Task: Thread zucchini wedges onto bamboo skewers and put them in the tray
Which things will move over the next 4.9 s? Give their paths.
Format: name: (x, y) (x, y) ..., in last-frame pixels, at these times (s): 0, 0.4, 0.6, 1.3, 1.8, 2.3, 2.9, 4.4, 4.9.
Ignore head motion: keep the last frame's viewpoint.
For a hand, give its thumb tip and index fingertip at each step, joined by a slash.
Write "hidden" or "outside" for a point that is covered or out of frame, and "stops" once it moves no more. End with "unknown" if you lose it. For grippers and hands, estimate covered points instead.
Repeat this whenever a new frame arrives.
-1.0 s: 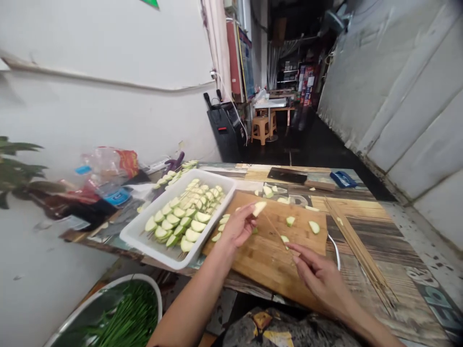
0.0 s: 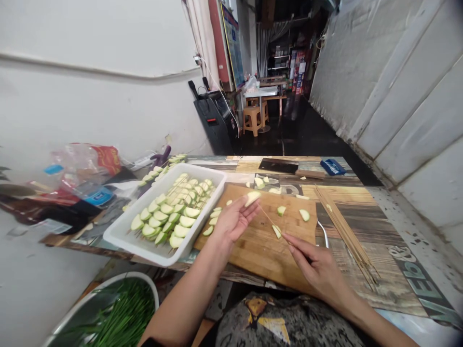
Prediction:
half-moon zucchini wedge: (252, 199) (254, 198) (254, 199) (256, 199) (258, 200) (260, 199) (265, 202) (262, 206) (266, 215)
left hand: (248, 198)/(250, 195) (249, 198)/(251, 196) (249, 198)/(251, 195) (250, 197)/(253, 196) (254, 199)/(256, 197) (255, 193)/(259, 195) (262, 196)/(263, 198) (260, 201)/(261, 202) (262, 208)/(264, 210)
right hand: (293, 249)/(281, 235) (291, 248)/(280, 235) (291, 247)/(279, 234) (292, 248)/(281, 236) (291, 245)/(280, 233) (287, 240)/(278, 235) (287, 243)/(279, 237) (281, 242)/(272, 238) (281, 241)/(272, 240)

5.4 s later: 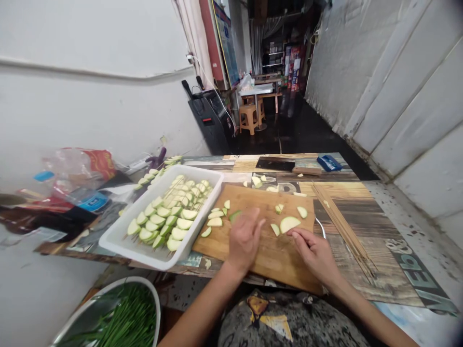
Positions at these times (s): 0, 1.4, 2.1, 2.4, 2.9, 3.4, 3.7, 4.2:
bamboo skewer: (284, 218) (276, 224) (269, 226) stops
half-moon zucchini wedge: (289, 225) (283, 231) (280, 240) (280, 239) (279, 240) (279, 240) stops
half-moon zucchini wedge: (235, 216) (248, 209) (250, 200) (248, 200) (249, 201) (251, 203) (254, 204) (256, 202)
left hand: (268, 223)/(264, 210) (249, 215)/(252, 208) (246, 199)/(250, 197) (245, 198)/(249, 196) (246, 199)/(248, 198) (249, 202)/(253, 199) (252, 202)/(255, 200) (252, 198)/(255, 198)
right hand: (293, 234)/(285, 233) (289, 241)/(281, 242) (289, 250)/(279, 250) (288, 251)/(278, 251) (288, 252)/(279, 254) (288, 251)/(279, 254) (286, 248)/(278, 254) (284, 248)/(274, 249)

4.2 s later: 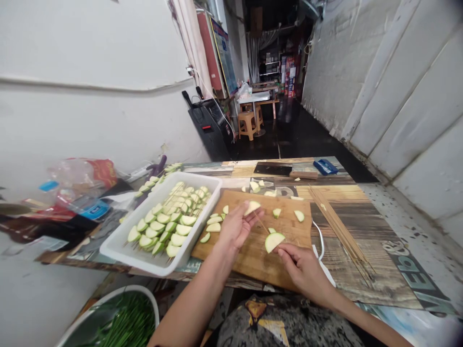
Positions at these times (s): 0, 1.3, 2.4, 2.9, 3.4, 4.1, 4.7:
bamboo skewer: (265, 228) (267, 231) (267, 231) (272, 226) (276, 225) (271, 227) (265, 227)
half-moon zucchini wedge: (274, 241) (277, 245) (276, 242) (274, 230) (281, 232) (277, 234) (274, 237)
half-moon zucchini wedge: (252, 207) (254, 211) (257, 212) (269, 219) (275, 223) (271, 225) (265, 227)
half-moon zucchini wedge: hidden hidden hidden (236, 223) (236, 223) (241, 215) (243, 200)
left hand: (249, 203)/(252, 203) (250, 206)/(253, 206) (255, 210)/(257, 209) (268, 215)/(271, 213) (238, 230)/(241, 212) (241, 223)/(248, 205) (242, 203)/(243, 200)
right hand: (280, 252)/(271, 254) (283, 256)/(273, 255) (282, 251)/(274, 256) (280, 241)/(272, 241) (287, 240)/(281, 243) (284, 243)/(277, 245) (282, 249)/(274, 249)

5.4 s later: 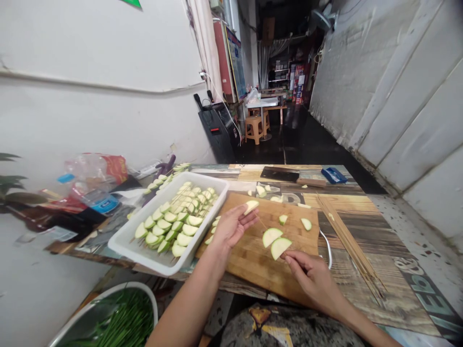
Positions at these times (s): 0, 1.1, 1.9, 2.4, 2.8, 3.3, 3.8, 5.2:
bamboo skewer: (270, 234) (271, 236) (269, 235) (271, 238) (272, 237) (265, 236) (264, 226) (266, 236)
half-moon zucchini wedge: (281, 247) (280, 249) (277, 249) (277, 249) (278, 246) (271, 244) (270, 232) (271, 244)
half-moon zucchini wedge: (271, 236) (272, 238) (269, 237) (270, 238) (271, 235) (263, 234) (262, 222) (261, 227)
half-moon zucchini wedge: (251, 206) (256, 212) (256, 214) (260, 216) (267, 221) (260, 219) (261, 210) (257, 212)
left hand: (247, 207)/(250, 205) (253, 212)/(256, 208) (253, 210)/(254, 211) (256, 213)/(258, 215) (262, 216)/(266, 217) (252, 209)/(257, 208) (268, 229)/(268, 230) (257, 212)/(262, 214)
right hand: (288, 259)/(278, 257) (288, 260)/(279, 262) (283, 258)/(275, 263) (284, 259)/(276, 265) (284, 254)/(276, 261) (277, 252)/(270, 258) (276, 249)/(270, 248) (280, 256)/(271, 265)

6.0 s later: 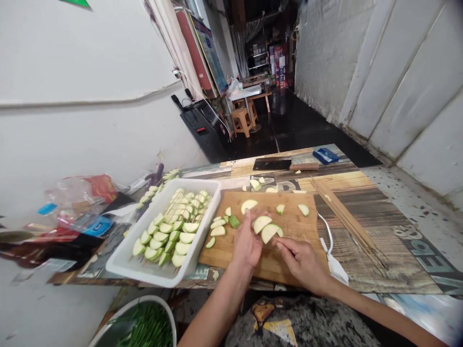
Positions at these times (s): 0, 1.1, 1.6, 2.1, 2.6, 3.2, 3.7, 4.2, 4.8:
bamboo skewer: (263, 227) (281, 221) (280, 222) (281, 222) (279, 227) (270, 233) stops
half-moon zucchini wedge: (269, 233) (287, 229) (285, 230) (287, 230) (288, 236) (284, 245) (283, 245) stops
half-moon zucchini wedge: (261, 224) (280, 220) (278, 221) (279, 221) (279, 226) (273, 235) stops
half-moon zucchini wedge: (249, 206) (274, 210) (271, 212) (274, 212) (271, 217) (265, 226) stops
half-moon zucchini wedge: (234, 222) (234, 222) (237, 221) (240, 216) (240, 201) (241, 203) stops
left hand: (250, 209)/(261, 210) (238, 226)/(235, 209) (241, 224)/(242, 206) (244, 220)/(241, 201) (240, 202)/(241, 199) (238, 203)/(240, 201) (238, 203)/(241, 201) stops
right hand: (280, 245)/(273, 252) (296, 242)/(289, 239) (296, 244)/(287, 241) (296, 244)/(289, 241) (299, 252)/(291, 248) (297, 259)/(287, 255) (296, 260)/(286, 255) (296, 260)/(284, 255) (293, 258)/(281, 254)

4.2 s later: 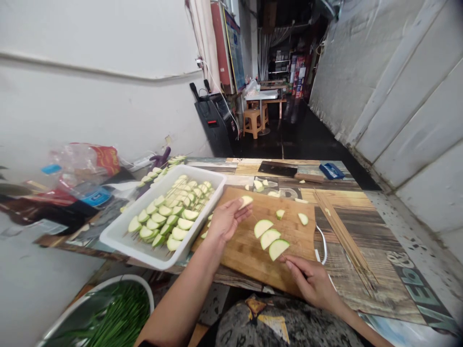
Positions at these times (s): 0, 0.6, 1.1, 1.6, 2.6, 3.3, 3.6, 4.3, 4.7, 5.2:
bamboo skewer: (268, 234) (266, 233) (266, 232) (267, 231) (267, 230) (272, 222) (232, 203) (164, 201) (151, 213) (151, 213)
half-moon zucchini wedge: (279, 249) (276, 248) (275, 244) (275, 245) (274, 243) (280, 235) (243, 207) (172, 207) (160, 202) (160, 202)
half-moon zucchini wedge: (270, 238) (268, 237) (268, 234) (268, 234) (267, 231) (273, 224) (233, 205) (156, 201) (152, 209) (152, 209)
half-moon zucchini wedge: (263, 227) (261, 227) (261, 223) (262, 223) (261, 221) (267, 213) (221, 201) (139, 214) (144, 217) (144, 217)
half-moon zucchini wedge: (246, 201) (247, 203) (250, 201) (252, 202) (257, 209) (260, 201) (205, 195) (126, 223) (135, 225) (135, 225)
left hand: (243, 200)/(245, 198) (244, 202)/(246, 200) (246, 199)/(248, 198) (250, 197)/(250, 199) (254, 204)/(257, 206) (238, 210)/(244, 206) (237, 241)/(236, 228) (235, 237)/(238, 225) (236, 240)/(236, 228) (227, 234)/(228, 224)
right hand: (289, 266)/(278, 259) (287, 264)/(275, 257) (285, 260)/(276, 256) (285, 260)/(275, 257) (284, 259)/(272, 254) (288, 251)/(281, 247) (257, 213)/(254, 216) (191, 188)/(194, 188) (345, 217)/(352, 224) (350, 233)/(352, 239)

